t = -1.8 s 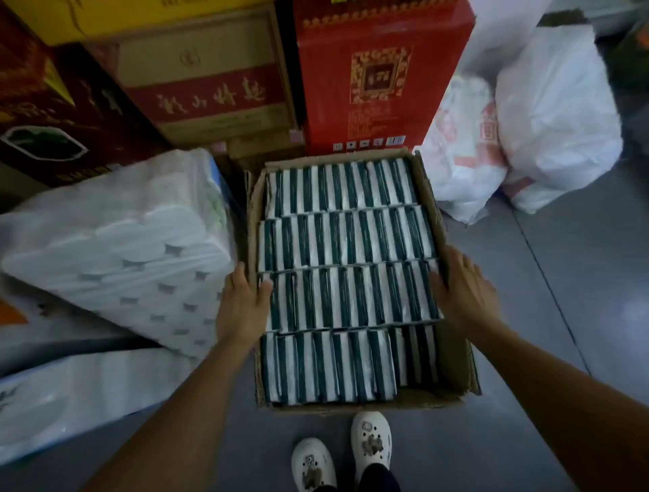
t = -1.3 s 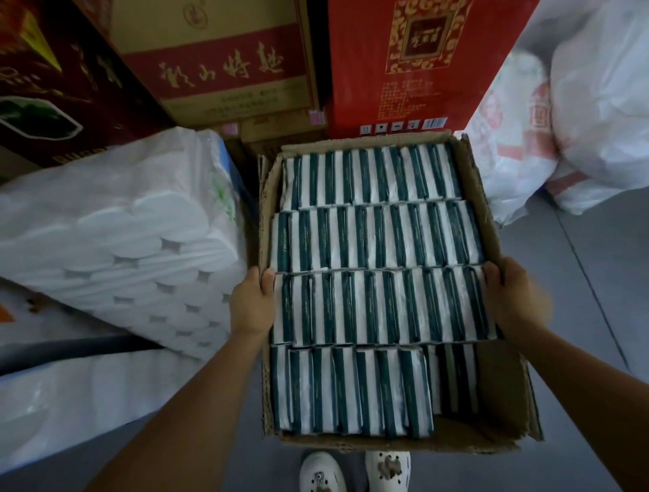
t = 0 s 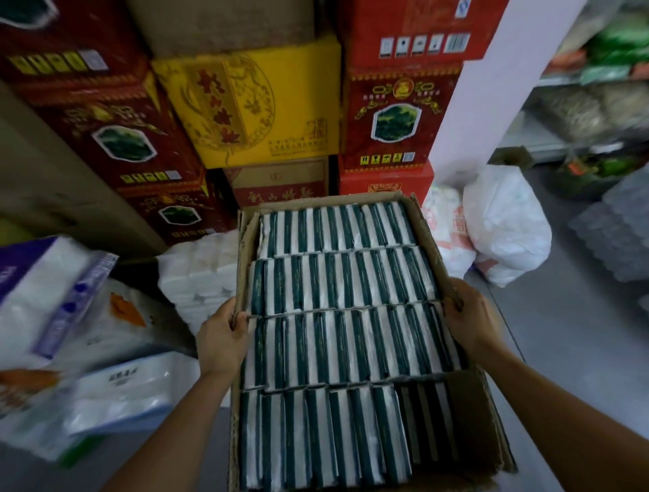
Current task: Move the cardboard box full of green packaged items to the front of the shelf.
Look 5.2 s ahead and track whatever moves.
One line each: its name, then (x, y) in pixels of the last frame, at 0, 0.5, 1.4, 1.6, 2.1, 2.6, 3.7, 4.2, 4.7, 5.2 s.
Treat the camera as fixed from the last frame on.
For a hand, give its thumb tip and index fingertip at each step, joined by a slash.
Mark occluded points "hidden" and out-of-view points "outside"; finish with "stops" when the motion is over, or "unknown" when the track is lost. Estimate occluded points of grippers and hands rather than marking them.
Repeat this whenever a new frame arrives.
open cardboard box of green packs: (353, 345) (334, 324) outside outside hidden hidden hidden hidden hidden hidden
left hand: (239, 312)/(242, 309) (162, 332)/(165, 321) outside unknown
right hand: (450, 303)/(439, 292) (440, 248)/(422, 226) (136, 337)/(106, 323) outside unknown

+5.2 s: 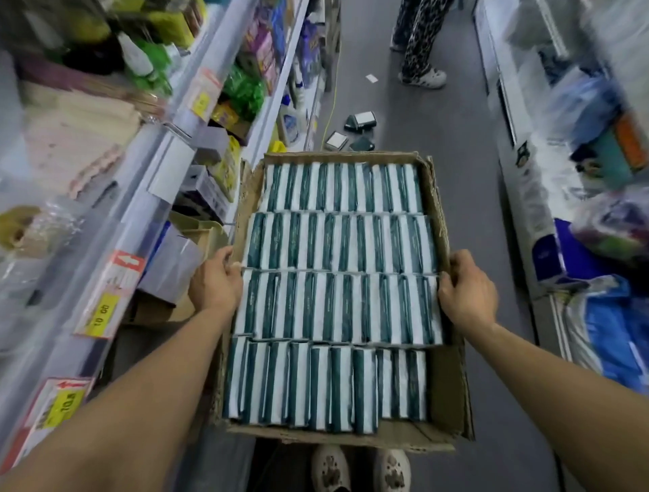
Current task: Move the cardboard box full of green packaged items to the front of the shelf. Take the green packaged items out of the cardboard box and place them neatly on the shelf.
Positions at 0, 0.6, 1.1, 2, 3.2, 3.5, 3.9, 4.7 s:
open cardboard box of green packs: (343, 296) (336, 295) (338, 292) (337, 272) (337, 272) (337, 272) (337, 272) hidden
green tissue pack: hidden hidden hidden (336, 369) outside outside outside outside
left hand: (234, 263)/(230, 248) (232, 262)/(226, 243) (291, 346)/(275, 323) (338, 382)/(310, 382) outside outside outside outside
right hand: (450, 273)/(452, 267) (436, 281)/(438, 272) (394, 313)/(374, 287) (391, 352)/(370, 353) outside outside outside outside

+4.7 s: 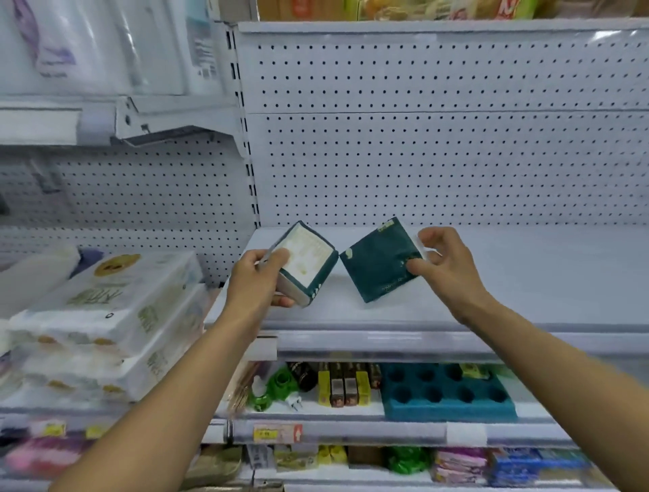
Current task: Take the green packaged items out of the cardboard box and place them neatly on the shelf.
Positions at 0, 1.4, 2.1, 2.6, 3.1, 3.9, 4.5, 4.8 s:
green tissue pack: (381, 260) (343, 238) (309, 215) hidden hidden (358, 215) (353, 213) (352, 214)
green tissue pack: (303, 262) (267, 240) (260, 225) (297, 201) (305, 203) (310, 216) stops
left hand: (284, 250)/(281, 257) (249, 228)/(244, 231) (242, 215)/(238, 221) (237, 188)/(270, 212) (302, 216)/(297, 202) (313, 222)/(284, 202) (309, 219)/(276, 198) (318, 218)/(291, 187)
right hand: (408, 262)/(418, 237) (359, 233)/(349, 219) (322, 212)/(314, 193) (309, 203)/(311, 200) (324, 217)/(331, 201) (367, 217)/(375, 212) (366, 211)/(381, 205) (371, 217)/(378, 193)

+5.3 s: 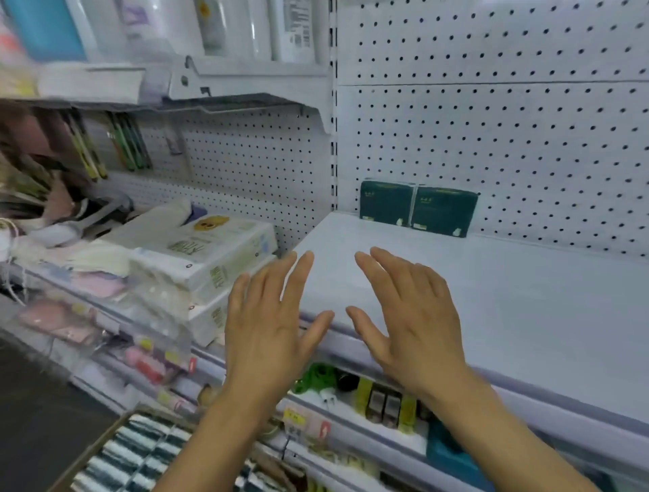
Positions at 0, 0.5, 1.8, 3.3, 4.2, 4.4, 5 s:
green tissue pack: hidden hidden hidden outside (537, 264) (528, 243) (512, 222)
green tissue pack: hidden hidden outside outside (386, 260) (407, 251) (442, 232)
left hand: (328, 310)/(304, 257) outside/(102, 452) (94, 484)/outside outside/(226, 473) (374, 247)/(380, 244) (399, 237)/(401, 228) (433, 207)/(433, 202)
right hand: (354, 304)/(364, 256) outside/(191, 453) (113, 476)/(128, 465) (269, 472)/(301, 446) (555, 270)/(580, 273) (547, 247)/(568, 245) (530, 232)/(550, 225)

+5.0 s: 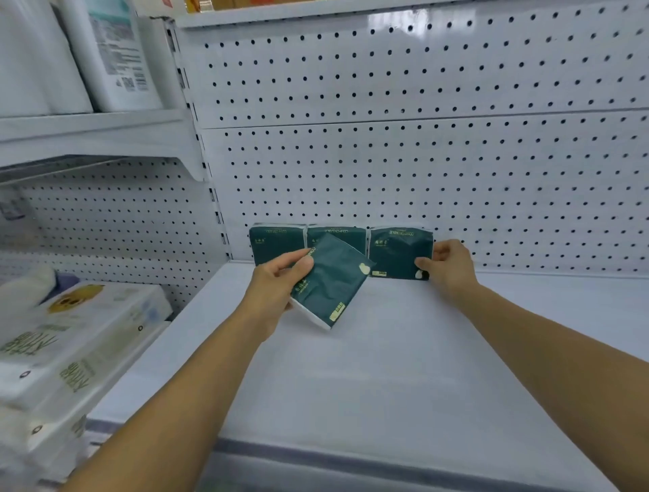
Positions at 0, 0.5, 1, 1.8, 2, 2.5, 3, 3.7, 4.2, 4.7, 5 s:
green tissue pack: (331, 280) (428, 294) (479, 260) (465, 253) stops
left hand: (313, 258)/(314, 250) (412, 263)/(411, 255) (385, 282)/(394, 233) (412, 259)/(401, 204) (397, 272)/(382, 211) outside/(118, 415) outside outside outside outside outside
right hand: (419, 260)/(435, 250) (447, 279)/(444, 257) (502, 257)/(520, 243) (478, 245)/(493, 213) (456, 263)/(469, 218) (245, 482)/(250, 402) outside outside outside outside outside

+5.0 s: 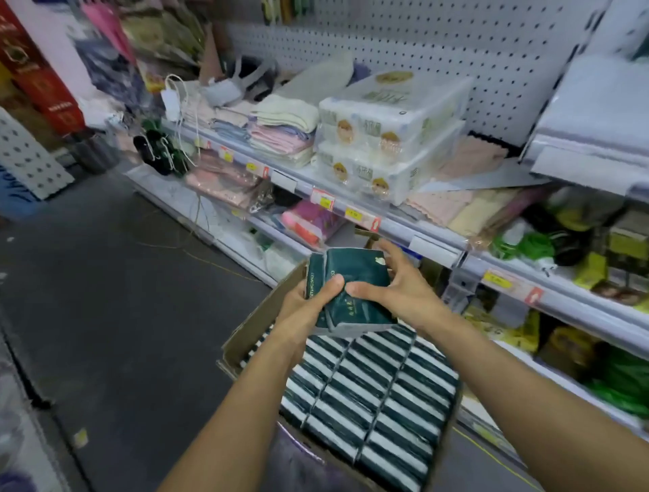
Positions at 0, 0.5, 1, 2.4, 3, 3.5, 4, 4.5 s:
green tissue pack: (360, 289) (594, 239) outside outside outside stops
green tissue pack: (317, 289) (516, 242) outside outside outside outside outside hidden
left hand: (348, 281)/(342, 277) (566, 229)/(508, 225) outside outside outside outside outside outside
right hand: (345, 283)/(374, 240) (647, 210)/outside outside outside outside outside outside unknown

